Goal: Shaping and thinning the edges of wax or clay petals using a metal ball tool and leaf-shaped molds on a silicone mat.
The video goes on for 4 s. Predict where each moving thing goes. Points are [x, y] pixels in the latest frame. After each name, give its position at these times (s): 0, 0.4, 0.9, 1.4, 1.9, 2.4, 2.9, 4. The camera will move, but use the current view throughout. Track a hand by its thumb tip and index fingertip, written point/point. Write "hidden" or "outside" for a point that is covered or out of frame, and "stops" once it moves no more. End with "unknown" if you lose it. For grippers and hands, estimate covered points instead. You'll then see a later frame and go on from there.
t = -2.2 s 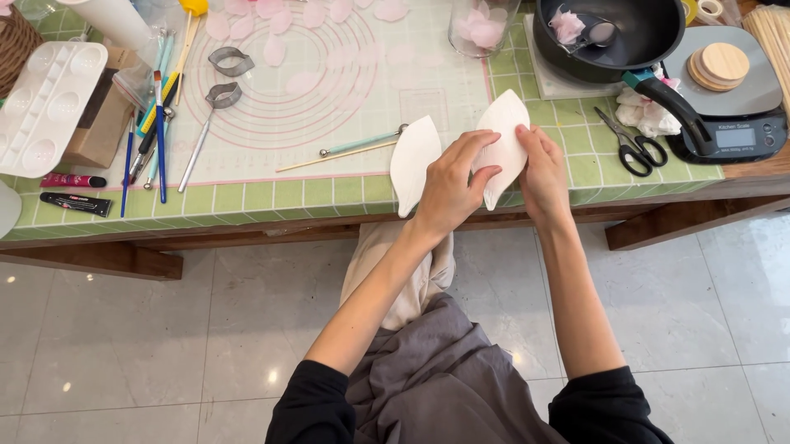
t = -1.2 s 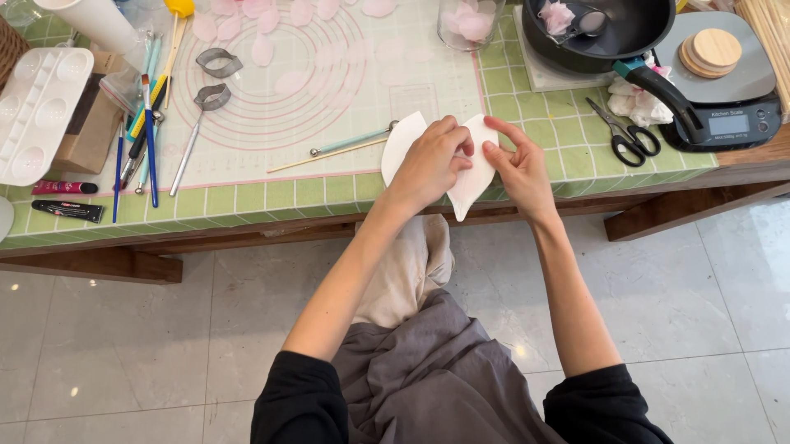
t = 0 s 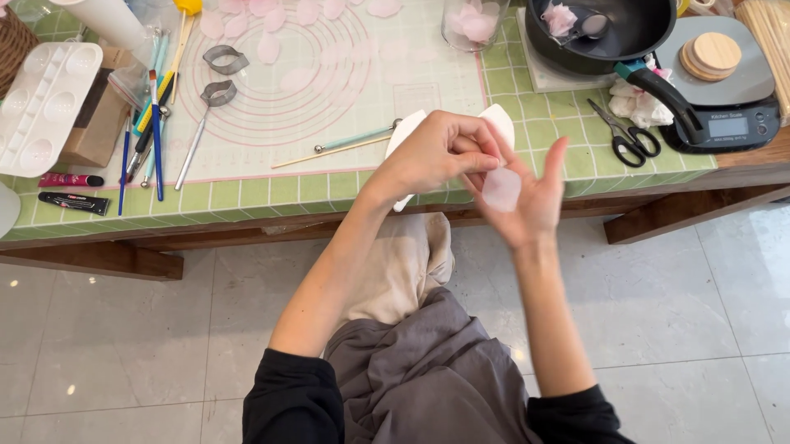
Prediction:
pale pink petal: [501, 189] [476, 214] [493, 237] [503, 240] [505, 243] [507, 250] [506, 247] [511, 245]
teal metal ball tool: [357, 138] [357, 138] [375, 133] [405, 139] [481, 249] [479, 246] [474, 237] [472, 244]
left hand: [494, 161]/[493, 161] [470, 186]/[469, 175] [365, 139]/[366, 133] [400, 152]/[394, 149] [472, 259]/[459, 251] [472, 253]/[453, 256] [471, 244]/[453, 239] [467, 250]/[452, 255]
right hand: [568, 139]/[483, 124] [530, 184]/[462, 164] [519, 203]/[473, 176] [553, 207]/[488, 178] [563, 212]/[487, 184] [562, 212]/[498, 195] [548, 209]/[493, 196] [547, 207]/[497, 192]

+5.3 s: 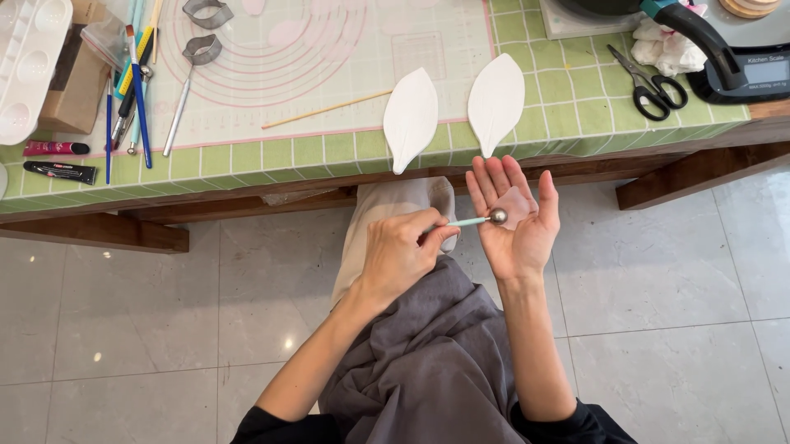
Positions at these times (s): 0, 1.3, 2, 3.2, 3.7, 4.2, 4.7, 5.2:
pale pink petal: [513, 207] [516, 209] [504, 220] [502, 218] [499, 218] [505, 215] [511, 212] [501, 214]
teal metal ball tool: [458, 223] [481, 246] [472, 213] [455, 205] [448, 214] [449, 224] [344, 90] [365, 90]
left hand: [455, 232]/[441, 234] [475, 254]/[468, 255] [471, 221]/[454, 225] [451, 214]/[435, 219] [447, 221]/[436, 217] [444, 229]/[432, 227] [345, 94]/[339, 100] [377, 104]/[368, 89]
right hand: [549, 175]/[507, 161] [586, 179]/[500, 147] [580, 180]/[489, 156] [572, 177]/[484, 160] [567, 178]/[482, 157] [570, 179]/[487, 157] [569, 176]/[501, 150] [559, 175]/[489, 149]

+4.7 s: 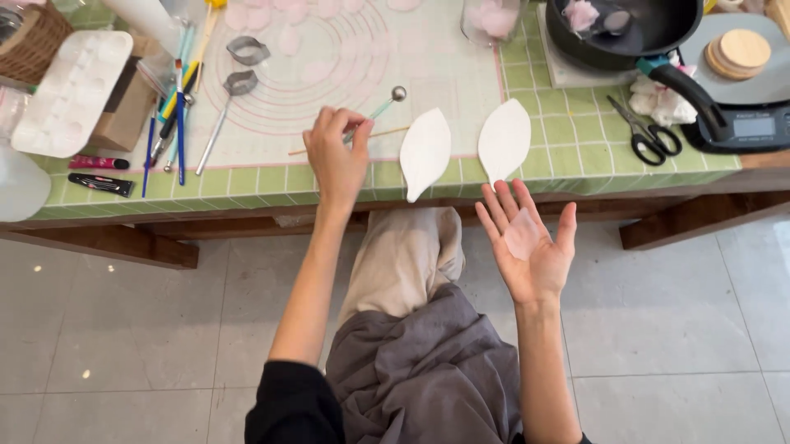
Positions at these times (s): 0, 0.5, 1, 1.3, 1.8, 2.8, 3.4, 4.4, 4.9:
pale pink petal: [521, 234] [511, 236] [493, 247] [481, 238] [462, 242] [449, 249] [451, 242] [462, 238] [318, 56]
teal metal ball tool: [370, 116] [388, 117] stops
left hand: [370, 120]/[364, 125] [398, 131]/[391, 117] [489, 233]/[484, 228] [481, 223]/[473, 223] [441, 239]/[449, 214] [429, 242]/[437, 226] [435, 233]/[441, 219] [459, 229]/[458, 217] [309, 47]/[309, 41]
right hand: [576, 202]/[512, 177] [566, 201]/[501, 175] [552, 207]/[485, 178] [524, 214]/[480, 193] [469, 242]/[448, 241] [458, 246]/[439, 241] [467, 232]/[440, 235] [476, 226]/[472, 214] [549, 102]/[538, 99]

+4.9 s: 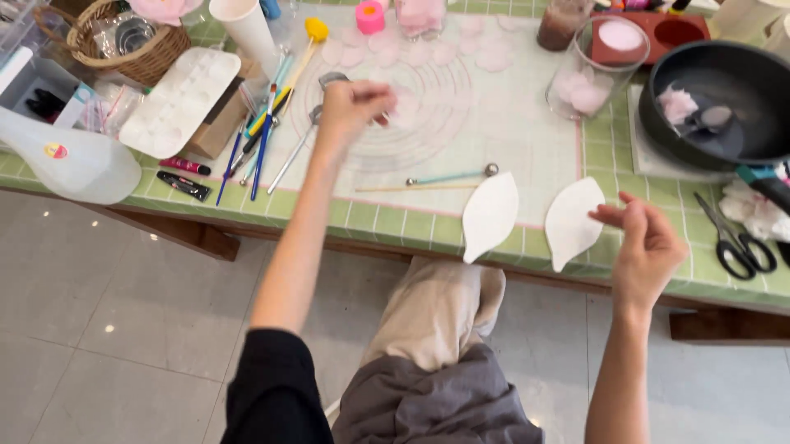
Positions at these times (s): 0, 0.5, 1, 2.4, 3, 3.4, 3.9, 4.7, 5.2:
pale pink petal: [397, 109] [403, 59] hidden [403, 56] [452, 243] [452, 262] [418, 146] [395, 68] [395, 78]
left hand: [391, 99]/[392, 93] [394, 63]/[394, 54] [392, 42]/[402, 38] [410, 55]/[405, 49] [458, 245]/[468, 206] [451, 261]/[470, 228] [456, 262]/[475, 233] [396, 61]/[397, 54] [393, 59]/[390, 53]
right hand: [631, 203]/[618, 195] [632, 167]/[614, 166] [631, 170]/[613, 169] [647, 167]/[625, 168] [474, 247]/[470, 232] [468, 254]/[464, 241] [476, 248]/[469, 238] [605, 186]/[603, 176] [599, 182]/[599, 174]

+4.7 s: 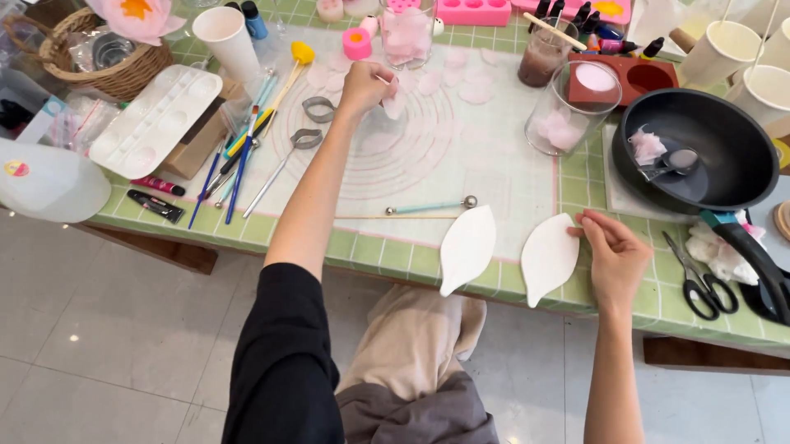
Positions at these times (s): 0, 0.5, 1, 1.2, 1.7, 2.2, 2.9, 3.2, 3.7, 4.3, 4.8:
pale pink petal: hidden hidden hidden hidden hidden hidden [421, 127] [513, 224] [547, 270] [554, 271] [555, 266]
left hand: [394, 91]/[395, 85] [390, 88]/[388, 83] [389, 89]/[391, 80] [386, 84]/[387, 78] [417, 115]/[426, 112] [415, 117]/[430, 112] [420, 110]/[421, 106] [511, 201]/[518, 192] [552, 255]/[562, 248] [560, 255]/[572, 247] [560, 254]/[569, 245]
right hand: [589, 221]/[588, 211] [584, 217]/[584, 208] [579, 217]/[579, 210] [580, 218]/[580, 210] [581, 217]/[579, 213] [583, 217]/[581, 212] [593, 219]/[589, 215] [644, 234]/[647, 222] [568, 314]/[562, 301] [559, 312]/[556, 299] [552, 310]/[550, 296]

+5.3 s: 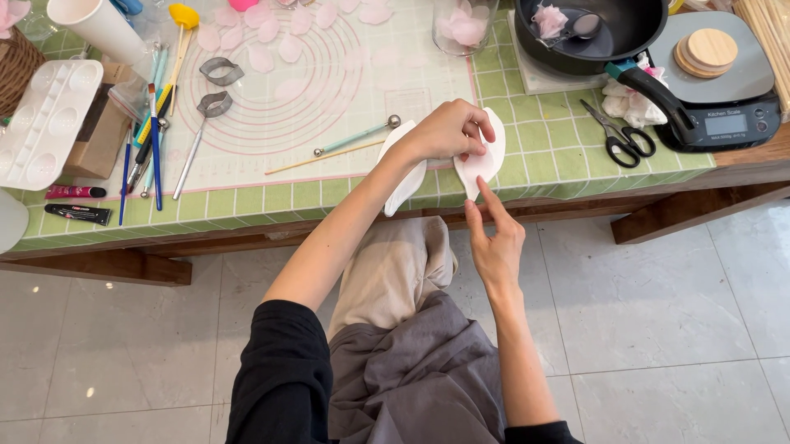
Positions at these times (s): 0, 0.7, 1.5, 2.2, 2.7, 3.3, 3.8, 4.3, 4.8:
white leaf-shaped mold: [402, 169] [402, 169] [428, 139] [481, 143] [482, 140] [483, 145] [481, 144] [482, 147] [482, 141]
left hand: [480, 153]/[487, 144] [477, 147]/[479, 137] [422, 141]/[415, 126] [489, 150]/[484, 137] [501, 149]/[497, 141] [502, 172]/[496, 154] [468, 193]/[475, 177] [471, 178]/[481, 168] [465, 164]/[469, 161]
right hand: [469, 204]/[480, 178] [465, 210]/[475, 185] [500, 208]/[496, 211] [491, 203]/[493, 188] [497, 207]/[497, 193] [501, 208]/[503, 195] [487, 198]/[483, 167] [486, 182]/[488, 168] [495, 175]/[493, 164]

